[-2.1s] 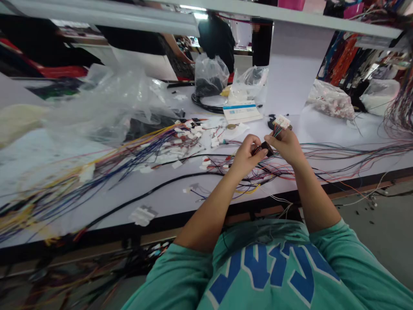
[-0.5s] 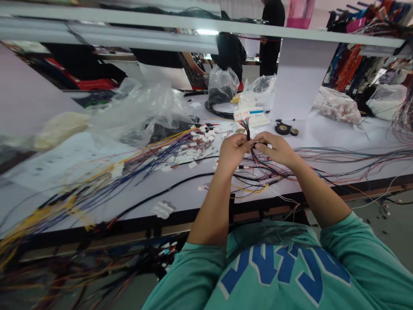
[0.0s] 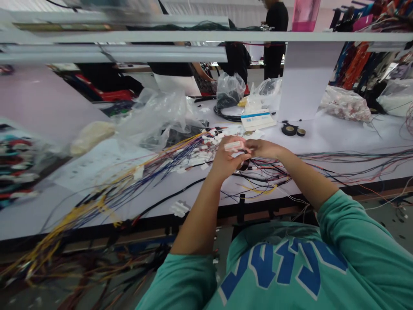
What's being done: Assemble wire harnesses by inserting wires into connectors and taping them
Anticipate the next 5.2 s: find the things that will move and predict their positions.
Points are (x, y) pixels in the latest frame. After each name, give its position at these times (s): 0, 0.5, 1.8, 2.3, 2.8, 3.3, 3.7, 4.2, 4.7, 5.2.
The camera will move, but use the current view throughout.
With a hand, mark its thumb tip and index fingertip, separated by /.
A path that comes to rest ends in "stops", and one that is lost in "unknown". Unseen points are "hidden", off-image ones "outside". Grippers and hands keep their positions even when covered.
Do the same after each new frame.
wire harness with white connector: (248, 155) (244, 155) (247, 156) (245, 154) (251, 156) (247, 155) (252, 157) (254, 158) (252, 160) (256, 160)
black tape roll: (245, 164) (237, 169) hidden (247, 167) (250, 164) (251, 165) (251, 165) (252, 166) (261, 163) (269, 160)
left hand: (251, 154)/(246, 153) (249, 150)/(241, 158) (245, 148)/(240, 151) (239, 145)/(236, 148) (253, 152)/(249, 156) (252, 152)/(246, 157) (252, 154)/(250, 156) (251, 150)/(251, 154) stops
right hand: (247, 156)/(242, 155) (240, 174)/(241, 178) (254, 167)/(250, 158) (249, 156)/(249, 163) (254, 163)/(248, 162) (254, 169)/(241, 167) (260, 160)/(257, 157) (262, 160)/(255, 154) (251, 181)/(251, 185) (265, 163)/(268, 160)

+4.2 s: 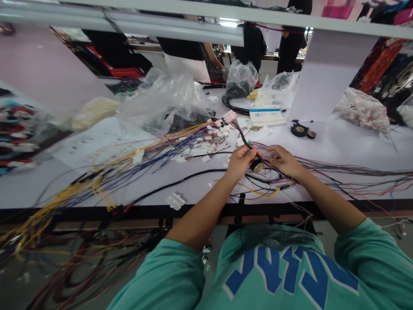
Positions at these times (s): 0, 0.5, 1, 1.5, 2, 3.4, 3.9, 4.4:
wire harness with white connector: (259, 158) (258, 160) (261, 160) (267, 161) (267, 163) (263, 161) hidden hidden
black tape roll: (257, 166) (267, 164) (275, 162) (282, 160) hidden outside outside outside
left hand: (258, 149)/(257, 153) (258, 150)/(256, 155) (258, 148)/(254, 153) (269, 162)/(265, 160) (272, 162)/(265, 162) (261, 153)/(257, 160) unknown
right hand: (268, 160)/(261, 153) (254, 182)/(253, 185) (270, 164)/(274, 161) (277, 164)/(274, 163) (267, 166)/(270, 165) outside outside outside

